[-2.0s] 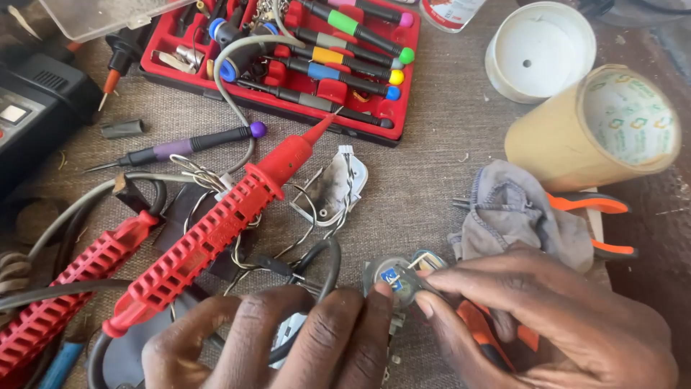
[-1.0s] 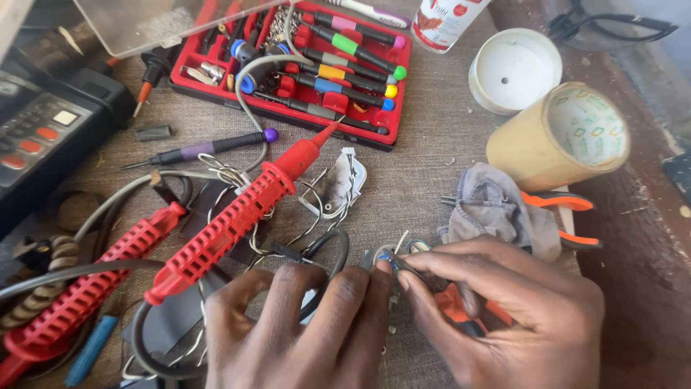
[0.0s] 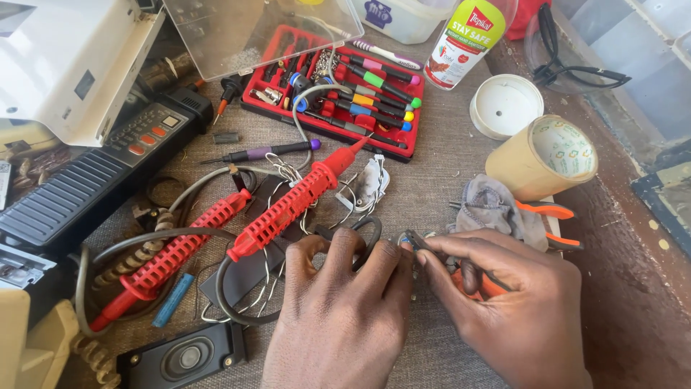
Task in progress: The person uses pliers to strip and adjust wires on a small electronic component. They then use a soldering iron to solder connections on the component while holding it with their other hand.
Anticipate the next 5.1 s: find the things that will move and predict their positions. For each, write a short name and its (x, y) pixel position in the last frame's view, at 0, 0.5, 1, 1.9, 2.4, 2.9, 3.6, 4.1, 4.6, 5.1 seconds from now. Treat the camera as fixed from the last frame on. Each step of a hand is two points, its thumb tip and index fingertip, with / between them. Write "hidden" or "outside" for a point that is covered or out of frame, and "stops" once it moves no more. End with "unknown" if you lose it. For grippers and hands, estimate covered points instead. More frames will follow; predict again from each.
small grey razor blade: (417, 240) (412, 236) (415, 244) (416, 246) (482, 233) (476, 245) (456, 252) (452, 252) (453, 251) (440, 246)
left hand: (410, 265)/(401, 255) (403, 269)/(397, 263) (404, 271)/(398, 260) (400, 277)/(395, 268) (400, 264)/(403, 250) (408, 239)/(410, 245) (411, 240)/(426, 237) (433, 243)/(411, 239) (406, 249)/(418, 252) (415, 265)/(422, 255)
right hand: (425, 251)/(427, 245) (423, 246)/(421, 239) (425, 256)/(421, 244) (422, 258)/(424, 255) (481, 254)/(489, 244) (475, 261)/(480, 244) (457, 262)/(467, 252) (453, 262)/(462, 252) (456, 258)/(462, 251) (445, 254)/(443, 239)

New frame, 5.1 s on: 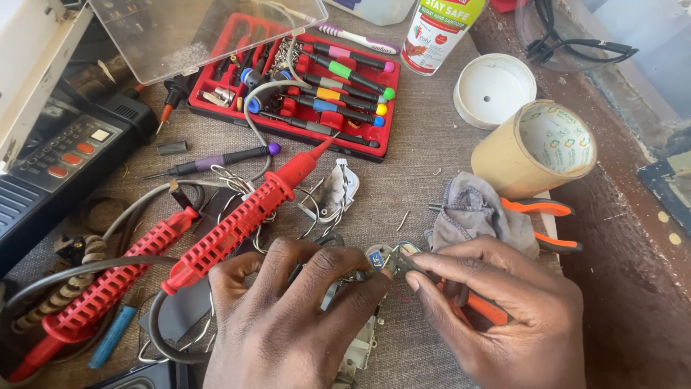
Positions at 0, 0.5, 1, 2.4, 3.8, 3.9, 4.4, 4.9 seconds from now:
small grey razor blade: (408, 264) (401, 257) (395, 258) (388, 254) (382, 252) (386, 255) (395, 264) (390, 258)
left hand: (375, 292)/(385, 279) (367, 284)/(378, 280) (363, 278)/(377, 270) (364, 296)/(368, 271) (363, 316)/(371, 281) (366, 315)/(370, 294) (365, 318)/(371, 290) (367, 325)/(375, 290)
right hand: (414, 273)/(412, 256) (406, 265)/(413, 266) (399, 263)/(402, 259) (392, 262)/(397, 258) (395, 263)/(396, 257) (399, 267)/(399, 262) (407, 278)/(411, 271) (403, 274)/(408, 263)

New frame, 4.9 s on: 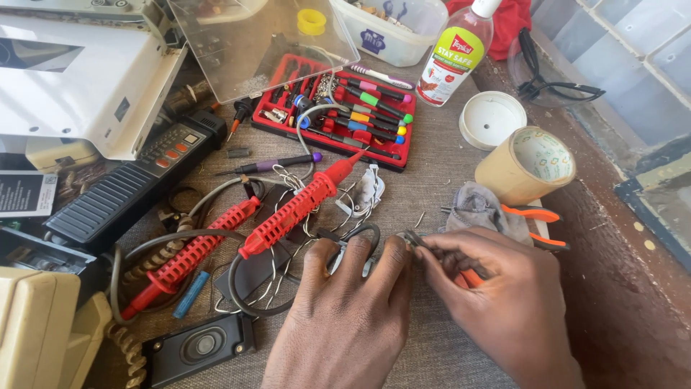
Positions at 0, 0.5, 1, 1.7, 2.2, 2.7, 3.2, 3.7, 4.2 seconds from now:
small grey razor blade: (413, 239) (416, 241) (417, 242) (420, 242) (415, 237) (420, 242) (438, 242) (430, 239) (420, 239)
left hand: (399, 283)/(404, 259) (397, 283)/(400, 258) (397, 279)/(401, 243) (401, 274)/(403, 239) (400, 277)/(404, 237) (397, 276)/(401, 237) (400, 262)/(412, 248) (400, 229)/(405, 233) (401, 233)/(404, 236)
right hand: (424, 251)/(428, 243) (424, 253)/(430, 245) (426, 253)/(428, 245) (428, 253)/(431, 248) (420, 247)/(420, 242) (426, 253)/(429, 245) (443, 255)/(449, 251) (427, 250)/(432, 243) (420, 247)/(427, 240)

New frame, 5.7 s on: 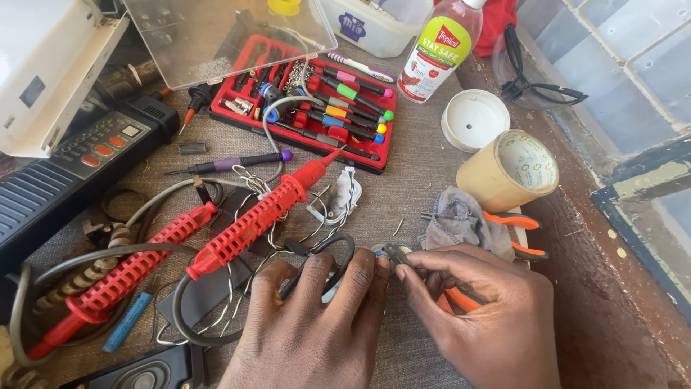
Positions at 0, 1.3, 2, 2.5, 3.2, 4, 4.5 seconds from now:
left hand: (374, 288)/(379, 259) (377, 290)/(379, 264) (368, 312)/(376, 269) (367, 313)/(376, 277) (373, 303)/(380, 266) stops

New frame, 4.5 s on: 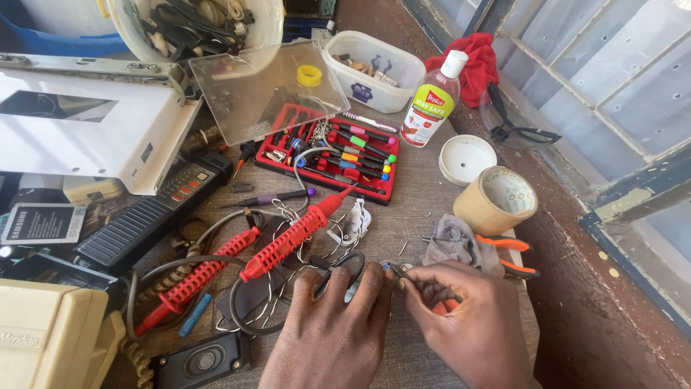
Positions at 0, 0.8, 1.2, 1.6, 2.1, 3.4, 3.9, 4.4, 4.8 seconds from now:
small grey razor blade: (397, 271) (430, 265) (407, 271) (401, 269) (400, 270) (398, 268) (421, 275) (406, 273) (403, 270)
left hand: (379, 305)/(385, 273) (377, 303)/(387, 272) (376, 300)/(387, 271) (375, 303)/(385, 269) (374, 304)/(385, 270) (372, 317)/(381, 269) (375, 306)/(384, 274) stops
right hand: (406, 283)/(407, 276) (436, 280)/(439, 271) (406, 284)/(408, 275) (405, 279)/(405, 271) (405, 282)/(407, 273) (404, 280)/(407, 272) (426, 289)/(428, 280) (404, 283)/(410, 282) (406, 278)/(408, 274)

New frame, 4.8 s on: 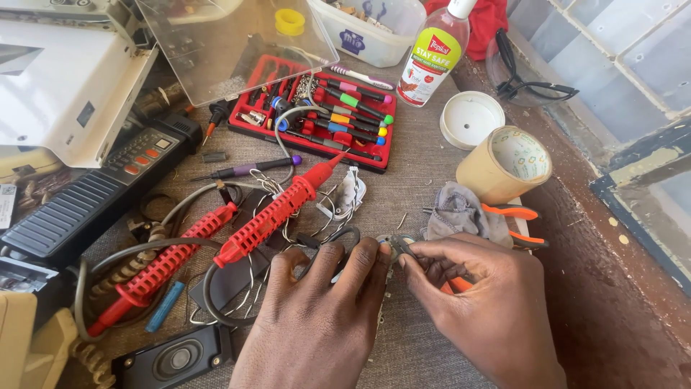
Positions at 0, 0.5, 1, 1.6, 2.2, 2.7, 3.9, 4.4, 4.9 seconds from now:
small grey razor blade: (402, 247) (395, 243) (395, 247) (405, 254) (473, 243) (481, 269) (482, 269) (494, 270) (497, 271)
left hand: (372, 286)/(381, 245) (373, 284)/(379, 244) (374, 287)/(379, 247) (371, 290)/(379, 246) (365, 289)/(378, 252) (364, 282)/(402, 237) (367, 277)/(395, 233) (429, 199)/(413, 188) (399, 201)/(407, 192)
right hand: (406, 257)/(408, 252) (401, 253)/(404, 250) (398, 259)/(401, 254) (412, 268)/(411, 269) (473, 255)/(477, 251) (482, 279)/(485, 275) (485, 282)/(482, 283) (497, 285)/(500, 281) (500, 286)/(502, 281)

